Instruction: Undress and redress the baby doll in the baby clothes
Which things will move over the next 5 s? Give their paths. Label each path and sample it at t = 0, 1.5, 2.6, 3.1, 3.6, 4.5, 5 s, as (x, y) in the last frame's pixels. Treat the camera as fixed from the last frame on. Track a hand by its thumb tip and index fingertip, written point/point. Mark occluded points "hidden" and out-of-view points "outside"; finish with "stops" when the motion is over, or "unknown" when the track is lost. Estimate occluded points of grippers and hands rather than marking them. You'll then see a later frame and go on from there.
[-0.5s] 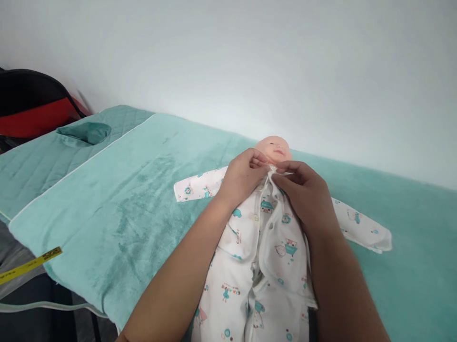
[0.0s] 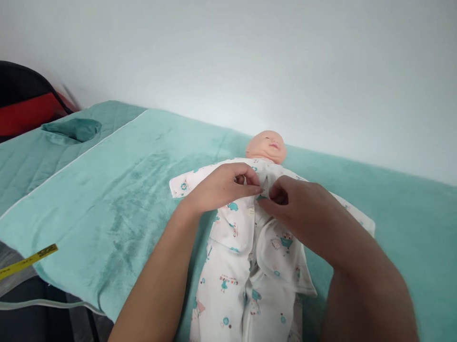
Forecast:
left hand: (262, 190)/(258, 192) (271, 182)/(261, 187) (273, 181)/(258, 182) (266, 188)/(260, 179) stops
right hand: (266, 200)/(281, 211) (273, 177)/(271, 181) (266, 192)/(266, 194) (265, 196)/(268, 183) (270, 187)/(268, 176) stops

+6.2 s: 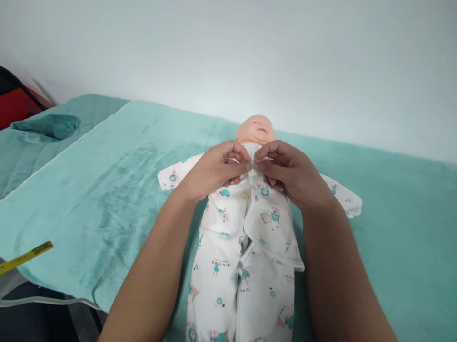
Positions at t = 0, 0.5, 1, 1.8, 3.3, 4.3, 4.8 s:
left hand: (252, 171)/(250, 167) (250, 205)/(244, 205) (262, 203)/(255, 199) (256, 201)/(254, 194) (256, 203)/(253, 191) (250, 198)/(252, 190) (250, 198)/(253, 190)
right hand: (257, 166)/(261, 161) (253, 212)/(271, 225) (261, 198)/(268, 220) (257, 202)/(264, 227) (244, 204)/(255, 208) (253, 199)/(258, 207) (253, 200)/(257, 208)

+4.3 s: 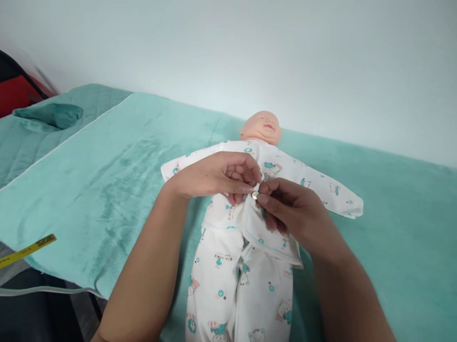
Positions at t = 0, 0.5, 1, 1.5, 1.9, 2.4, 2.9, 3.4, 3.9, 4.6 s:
left hand: (255, 192)/(257, 184) (255, 192)/(258, 184) (257, 192)/(257, 185) (252, 201)/(259, 193) (252, 200)/(258, 194) (250, 199)/(258, 194) (251, 200)/(256, 194) (251, 200)/(255, 195) (253, 201)/(254, 196) (215, 225)/(211, 222)
right hand: (258, 194)/(262, 202) (257, 195)/(261, 203) (256, 196)/(259, 204) (257, 194)/(261, 205) (256, 194)/(260, 205) (258, 195)/(258, 202) (265, 191)/(260, 206) (266, 188)/(261, 207) (269, 180)/(260, 208) (277, 226)/(274, 225)

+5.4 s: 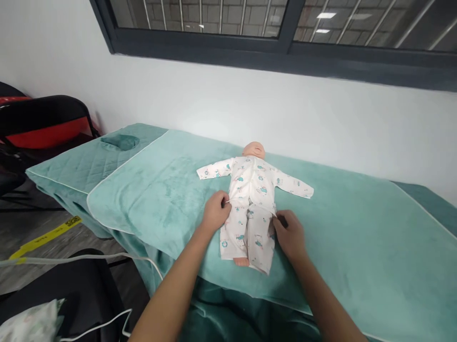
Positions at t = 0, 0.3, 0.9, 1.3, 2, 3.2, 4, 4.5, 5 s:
white printed baby pants: (248, 236) (248, 236) (248, 236) (248, 236) (248, 236) (248, 236) (248, 236) (248, 225) (249, 230)
left hand: (225, 204)/(227, 204) (209, 185)/(209, 179) (197, 169)/(200, 164) (194, 170)/(196, 163) (212, 170)/(208, 165) (243, 197)/(245, 195) (230, 261)/(235, 238) (235, 258)/(238, 243) (230, 264)/(235, 252)
right hand: (274, 217)/(274, 219) (293, 204)/(298, 200) (308, 186)/(310, 183) (314, 186)/(317, 182) (296, 183)/(296, 178) (284, 214)/(282, 216) (275, 251)/(274, 245) (246, 257)/(239, 253) (250, 273)/(244, 270)

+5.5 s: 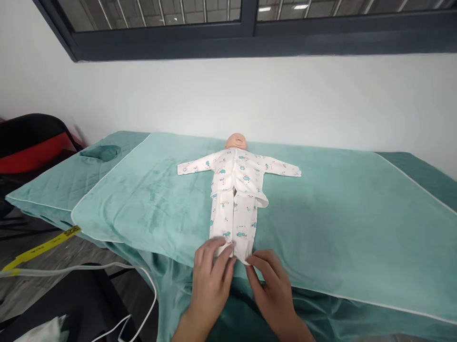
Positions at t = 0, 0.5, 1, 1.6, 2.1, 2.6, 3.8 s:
baby doll: (235, 183) (235, 183) (235, 183) (235, 183) (241, 170) stops
white printed baby shirt: (236, 172) (236, 172) (237, 173) (238, 172) (242, 158) stops
white printed baby pants: (233, 224) (235, 227) (235, 227) (235, 227) (239, 205) (240, 202) (240, 200)
left hand: (229, 259)/(235, 247) (221, 257)/(226, 251) (213, 198)/(212, 194) (214, 183)/(212, 179) (234, 164)/(226, 157) (232, 161)/(224, 156) (232, 280)/(236, 258)
right hand: (251, 267)/(244, 264) (260, 251)/(257, 243) (259, 200)/(257, 200) (265, 185)/(266, 181) (254, 164)/(260, 157) (255, 161)/(259, 156) (265, 227)/(271, 211)

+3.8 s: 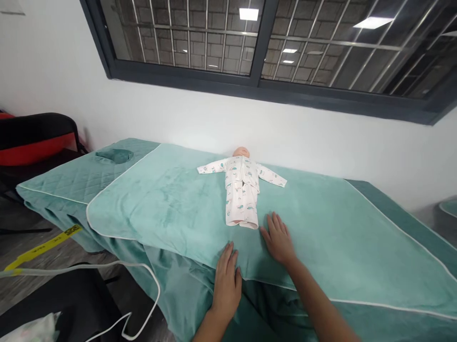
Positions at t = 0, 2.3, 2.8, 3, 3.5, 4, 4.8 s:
crumpled white baby garment: (32, 330) hidden hidden hidden (221, 220) (259, 186) (297, 198)
right hand: (262, 228)/(266, 217) (304, 224)/(301, 221) (302, 224)/(299, 220) (300, 235)/(291, 228) (226, 242)/(228, 204) (259, 197)/(264, 181) (262, 171)/(261, 165)

